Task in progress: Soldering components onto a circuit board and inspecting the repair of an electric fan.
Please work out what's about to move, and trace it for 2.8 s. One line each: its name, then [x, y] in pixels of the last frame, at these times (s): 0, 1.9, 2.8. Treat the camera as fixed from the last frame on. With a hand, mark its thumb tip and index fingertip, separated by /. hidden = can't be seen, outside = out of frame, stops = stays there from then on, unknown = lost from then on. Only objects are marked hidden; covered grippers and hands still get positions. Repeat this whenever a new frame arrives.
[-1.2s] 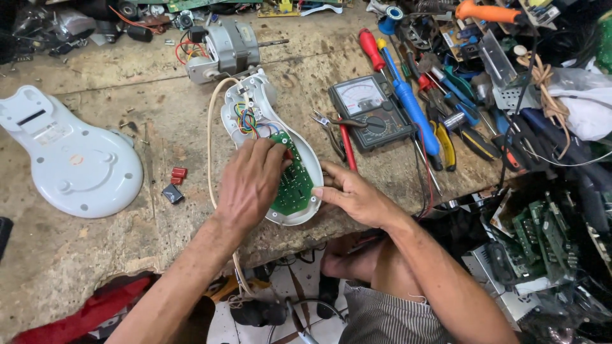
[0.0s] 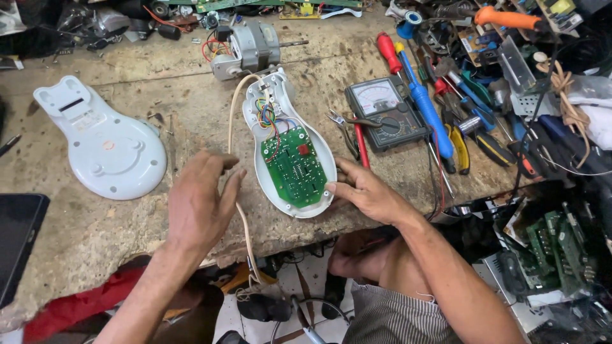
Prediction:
left hand: [241, 173]/[236, 165] [15, 224]/[15, 212] [252, 233]/[264, 239]

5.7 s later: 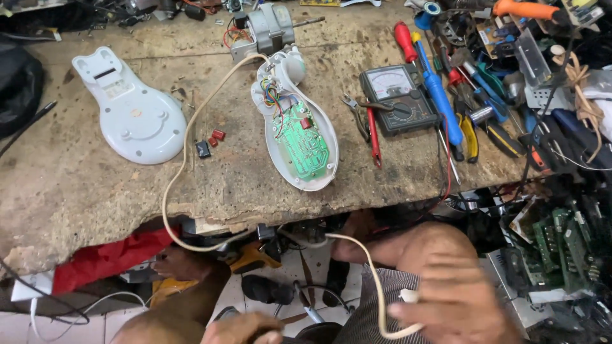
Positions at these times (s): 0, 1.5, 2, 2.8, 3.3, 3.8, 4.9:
white fan body with circuit board and motor: [295, 129] [302, 127] [302, 116] [302, 116] [300, 120] [310, 120] [306, 119]
beige power cord with plug: [170, 229] [170, 232] [177, 202] [175, 205] [170, 220] [168, 225] [170, 213]
brown-handled cutting pliers: [358, 107] [358, 107] [358, 110] [472, 68] [468, 76] stops
slim red tool: [374, 134] [374, 134] [372, 109] [486, 62] [500, 80] stops
left hand: [284, 323]/[291, 315] [277, 169]/[253, 144] [275, 172]/[249, 144] [263, 172]/[254, 146] [266, 209]/[237, 169] [223, 278]/[223, 261] [219, 250]/[215, 257]
right hand: [404, 327]/[392, 313] [327, 172]/[323, 159] [350, 140]/[362, 121] [473, 103]/[482, 77] [338, 143]/[336, 128] [346, 142]/[338, 130] [340, 152]/[331, 143]

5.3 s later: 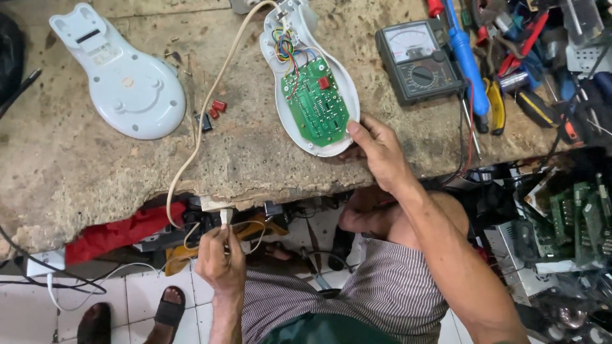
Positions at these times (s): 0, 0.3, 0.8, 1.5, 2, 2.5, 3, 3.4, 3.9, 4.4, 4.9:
white fan body with circuit board and motor: [312, 88] [311, 88] [312, 83] [314, 85] [309, 82] [310, 84] [312, 84] [312, 83] [305, 79] [279, 56] [253, 60]
beige power cord with plug: [171, 196] [171, 196] [172, 187] [178, 174] stops
left hand: [229, 227]/[226, 233] [226, 227]/[224, 235] [227, 217]/[223, 223] [236, 33]/[266, 41] [255, 28]/[271, 33] [258, 27]/[272, 31] [259, 29]/[274, 33] [260, 27]/[275, 31] [257, 32]/[266, 31] [245, 39]/[251, 32] [243, 43]/[249, 38]
right hand: [348, 125]/[338, 118] [349, 125]/[338, 117] [350, 125]/[339, 117] [353, 124]/[342, 121] [351, 122]/[339, 121] [364, 71]/[330, 75] [363, 76]/[330, 73] [363, 79]/[330, 75] [366, 78]/[320, 73] [327, 124]/[321, 102] [299, 142]/[315, 107]

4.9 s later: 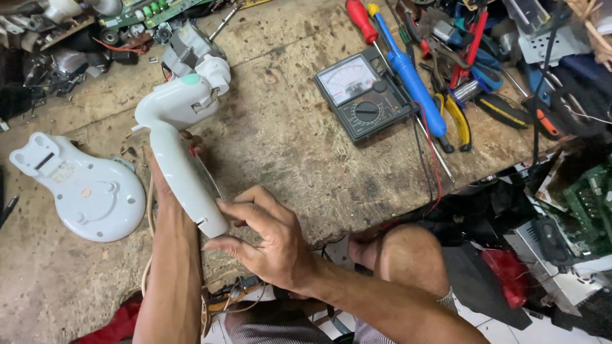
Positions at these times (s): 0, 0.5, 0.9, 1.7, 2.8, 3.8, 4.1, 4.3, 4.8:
white fan body with circuit board and motor: [174, 158] [181, 156] [234, 164] [239, 173] [210, 169] [191, 189] [187, 192] [187, 191] [182, 190]
left hand: [176, 132]/[181, 127] [182, 129]/[188, 126] [193, 131]/[199, 124] [182, 126]/[197, 116] [182, 117]/[187, 119] [144, 172]/[165, 118] [144, 174]/[164, 122] [144, 174]/[165, 123] [139, 172]/[171, 125]
right hand: [209, 249]/[221, 207] [225, 238]/[230, 191] [274, 172]/[241, 173] [278, 167]/[237, 171] [232, 206]/[241, 180] [244, 285]/[266, 213] [242, 289]/[260, 214] stops

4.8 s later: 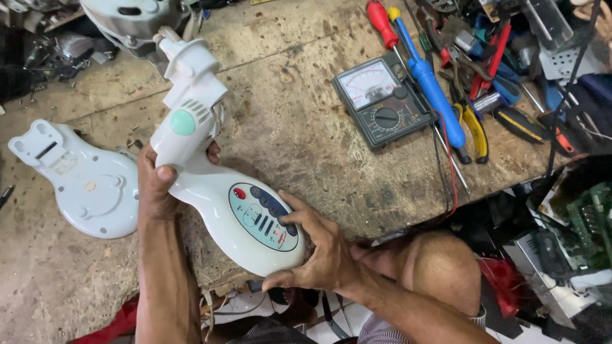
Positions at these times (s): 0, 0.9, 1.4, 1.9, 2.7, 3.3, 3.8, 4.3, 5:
white fan body with circuit board and motor: [212, 189] [209, 188] [208, 189] [209, 189] [212, 187] [212, 184] [231, 186] [232, 208] [251, 208]
left hand: [174, 169]/[198, 121] [172, 169]/[196, 121] [173, 170]/[196, 123] [175, 168]/[194, 120] [177, 163]/[196, 118] [179, 156]/[195, 116] [205, 126]/[203, 133] [269, 146]/[233, 137] [271, 143]/[236, 140]
right hand: [268, 292]/[286, 218] [266, 290]/[283, 217] [267, 291]/[284, 218] [268, 290]/[284, 217] [270, 285]/[285, 215] [272, 275]/[282, 202] [287, 242]/[276, 199] [282, 239]/[279, 210] [359, 143]/[398, 93]

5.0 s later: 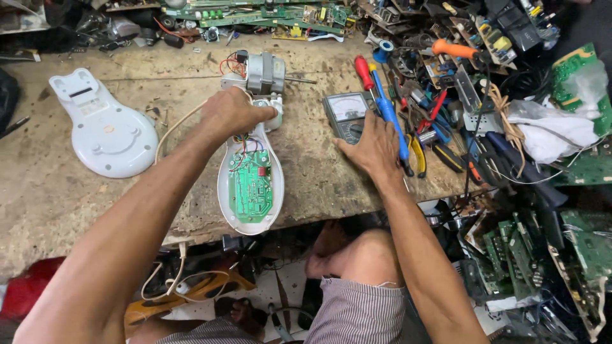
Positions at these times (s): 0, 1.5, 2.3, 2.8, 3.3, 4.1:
gray analog multimeter: [350, 119] [333, 140] [335, 140] stops
left hand: [276, 118]/[247, 116] [201, 182]/[203, 175] [205, 184]/[207, 177] stops
right hand: [337, 142]/[369, 112] [340, 149]/[353, 153] [349, 159]/[337, 146] [339, 157]/[348, 152] [362, 161]/[368, 154] [346, 154]/[345, 144]

